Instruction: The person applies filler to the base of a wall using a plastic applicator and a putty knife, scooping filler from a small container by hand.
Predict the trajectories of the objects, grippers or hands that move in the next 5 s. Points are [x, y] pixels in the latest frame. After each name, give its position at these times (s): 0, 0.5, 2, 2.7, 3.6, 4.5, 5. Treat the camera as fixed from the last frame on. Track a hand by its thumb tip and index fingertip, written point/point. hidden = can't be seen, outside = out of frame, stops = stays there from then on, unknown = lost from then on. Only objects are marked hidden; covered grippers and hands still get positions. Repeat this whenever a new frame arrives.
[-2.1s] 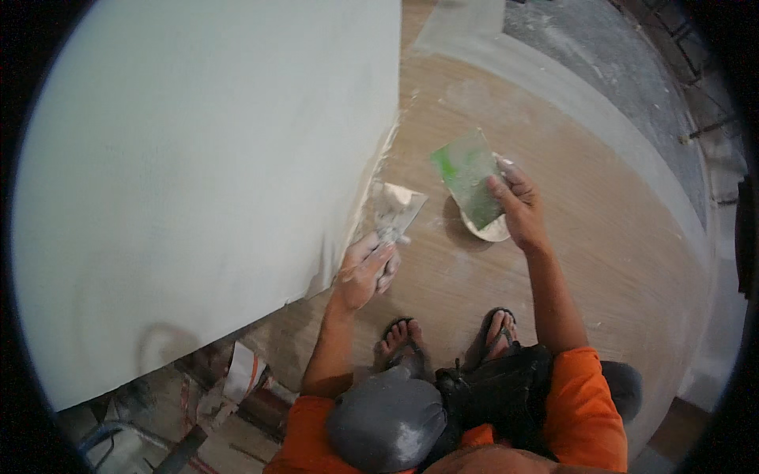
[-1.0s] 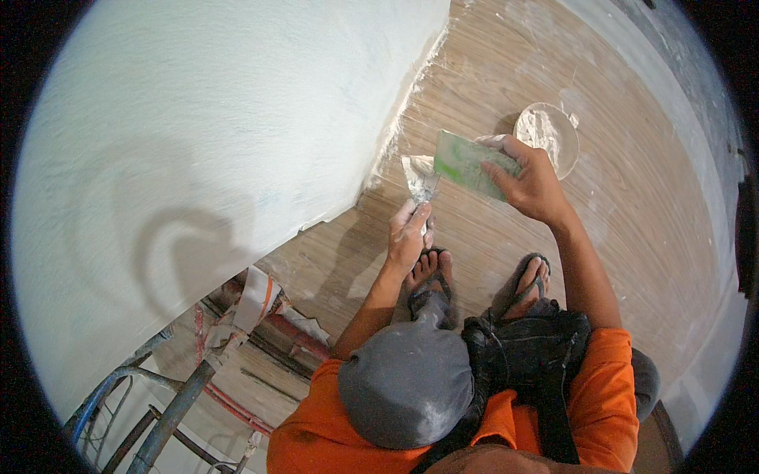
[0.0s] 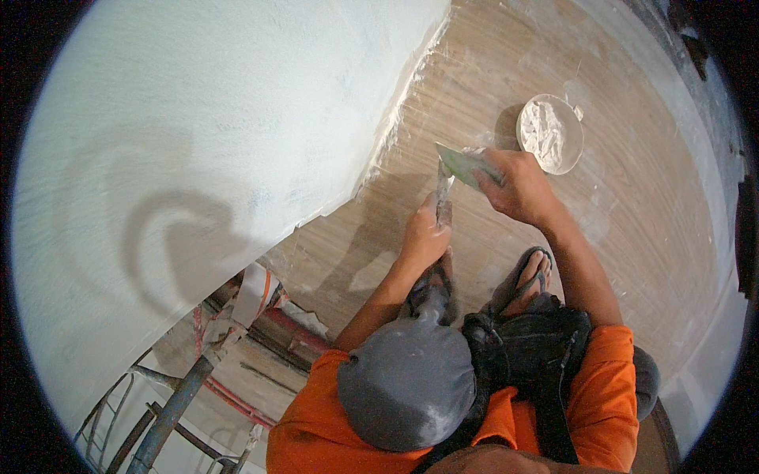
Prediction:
green plastic applicator: [466, 167] [467, 159] [481, 90] [443, 83] [400, 91] [413, 85] [425, 99]
metal putty knife: [444, 192] [411, 212] hidden [313, 99] [343, 91] [378, 54] [415, 42]
left hand: [447, 206]/[442, 200] [419, 229]/[426, 224] unknown
right hand: [484, 175]/[484, 164] [483, 157]/[479, 153] [484, 92]/[483, 91] [442, 96]/[449, 96] [401, 117]/[404, 116] [419, 110]/[421, 103] [434, 114]/[437, 110]

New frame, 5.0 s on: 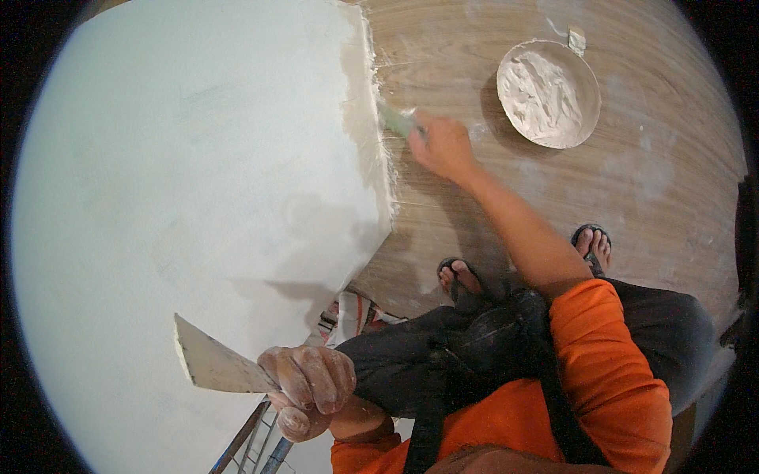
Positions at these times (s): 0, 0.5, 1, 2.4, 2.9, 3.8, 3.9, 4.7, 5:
green plastic applicator: [398, 122] [365, 70] [366, 55] [375, 30] [388, 29] [360, 7] [354, 3] [354, 62] [394, 51]
metal putty knife: [228, 367] [233, 345] [229, 342] [235, 354] [235, 343] [234, 335] [233, 335] [230, 318] [239, 327]
left hand: [291, 415]/[294, 391] [295, 401]/[297, 376] [293, 400]/[298, 378] [295, 412]/[299, 388] [293, 406]/[300, 382] [294, 399]/[299, 379] [293, 398]/[298, 379] [296, 392]/[298, 369] [300, 397]/[303, 378]
right hand: [413, 133]/[417, 124] [377, 98]/[381, 93] [388, 72]/[387, 63] [384, 50]/[389, 36] [398, 44]/[403, 32] [378, 31]/[378, 18] [372, 30]/[371, 17] [381, 85]/[382, 76] [406, 58]/[411, 45]

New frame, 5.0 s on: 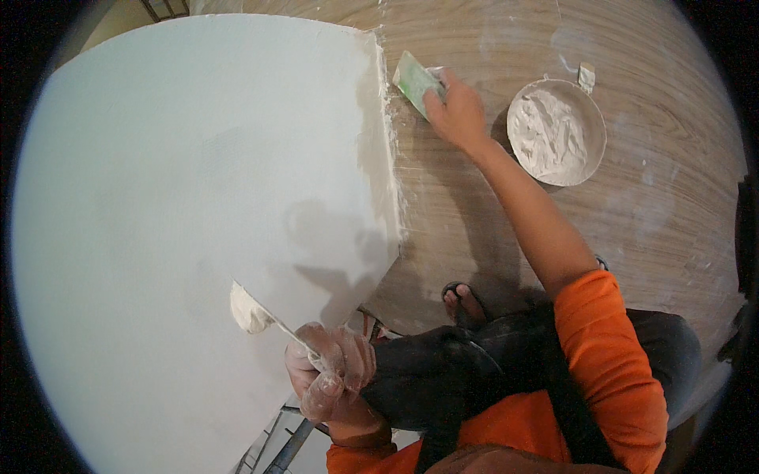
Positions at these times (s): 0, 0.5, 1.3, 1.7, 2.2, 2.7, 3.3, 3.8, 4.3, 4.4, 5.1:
green plastic applicator: [417, 84] [397, 78] [442, 126] [446, 107] hidden [499, 192] [428, 168] [424, 182] [430, 196] [426, 191] [427, 203]
metal putty knife: [276, 321] [266, 360] [262, 418] [264, 444] [249, 438] [241, 428] [262, 401] [247, 400] stops
left hand: [324, 381]/[325, 367] [310, 406]/[314, 391] [306, 452]/[312, 438] [303, 472]/[309, 455] [286, 459]/[291, 440] [275, 450]/[283, 427] [293, 429]/[298, 413] stops
right hand: [429, 92]/[433, 79] [410, 95]/[417, 85] [445, 121]/[449, 109] [450, 98]/[452, 91] unknown

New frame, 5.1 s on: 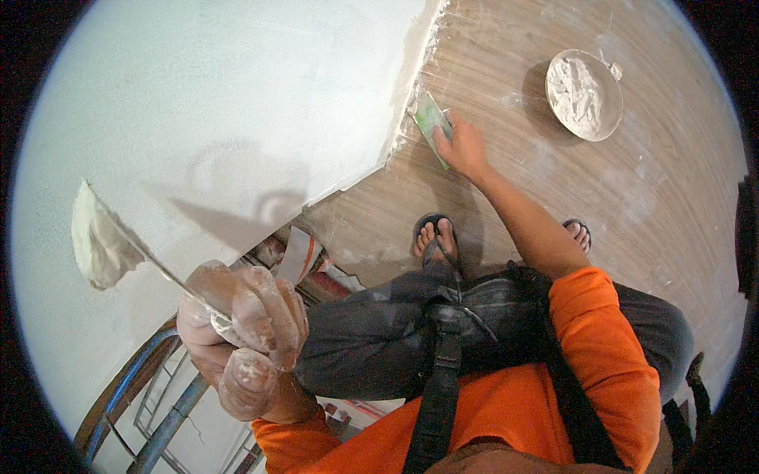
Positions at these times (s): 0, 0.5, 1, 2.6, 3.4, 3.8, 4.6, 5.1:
green plastic applicator: [432, 126] [431, 132] [431, 136] [405, 153] [452, 257] [506, 115] [408, 148] [384, 140]
metal putty knife: [149, 261] [170, 249] [198, 241] [329, 190] [418, 214] [397, 206] [458, 246] [466, 245]
left hand: [240, 362]/[242, 320] [250, 354]/[245, 313] [261, 344]/[256, 306] [344, 216]/[353, 208] [417, 233]/[419, 216] [393, 229]/[392, 231] [444, 268]/[430, 261] [449, 269]/[431, 260]
right hand: [436, 134]/[446, 119] [435, 137]/[445, 127] [431, 140]/[442, 128] [434, 150]/[424, 107] [462, 270]/[477, 227] [506, 116]/[514, 109] [407, 163]/[411, 158] [383, 162]/[387, 159]

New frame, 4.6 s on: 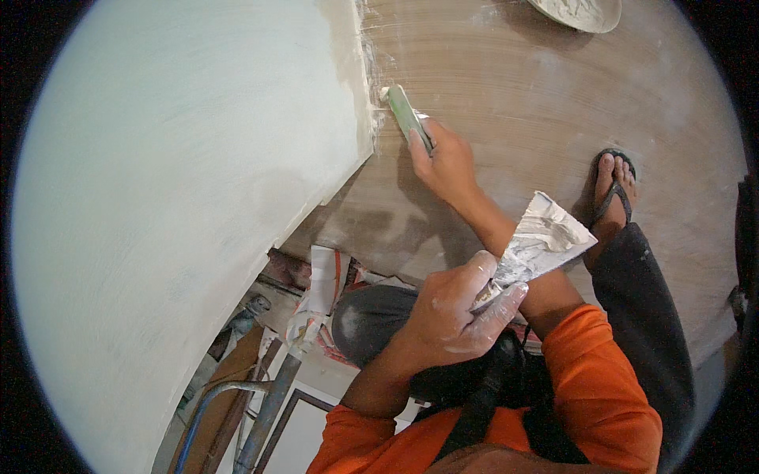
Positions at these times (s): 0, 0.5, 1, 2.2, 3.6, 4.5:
green plastic applicator: [408, 118] [373, 120] [394, 104] [375, 106] [394, 127] [377, 77]
metal putty knife: [531, 251] [545, 250] [545, 260] [546, 251] stops
right hand: [414, 138]/[417, 129] [383, 148]/[386, 142] [405, 126]/[408, 119] [388, 131]/[393, 123] [409, 149]/[412, 143] [401, 103]/[404, 95]

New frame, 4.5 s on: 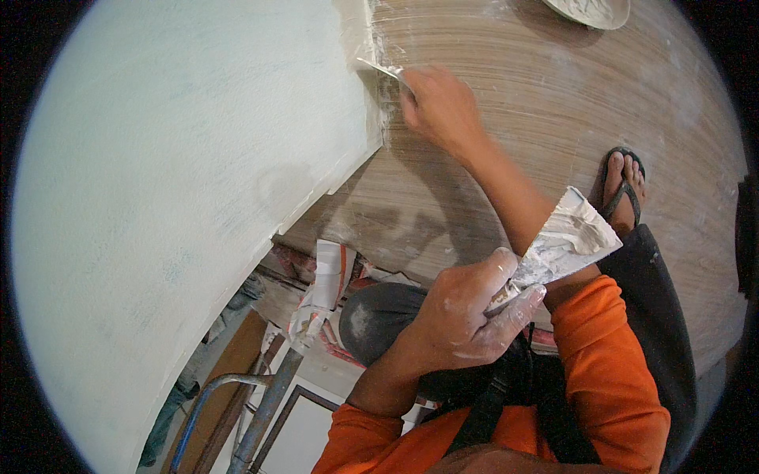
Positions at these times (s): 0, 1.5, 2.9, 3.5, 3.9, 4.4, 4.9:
green plastic applicator: [384, 71] [379, 55] [381, 35] [393, 95] [358, 83] [373, 38] [400, 113]
metal putty knife: [555, 249] [546, 240] [544, 238] [537, 238] stops
left hand: [532, 297]/[509, 287] [527, 290]/[503, 281] [526, 289]/[502, 282] stops
right hand: [409, 97]/[412, 89] [402, 80]/[402, 71] [407, 59]/[396, 43] [420, 111]/[406, 96] [379, 106]/[364, 88] [403, 61]/[387, 46] [425, 131]/[413, 113]

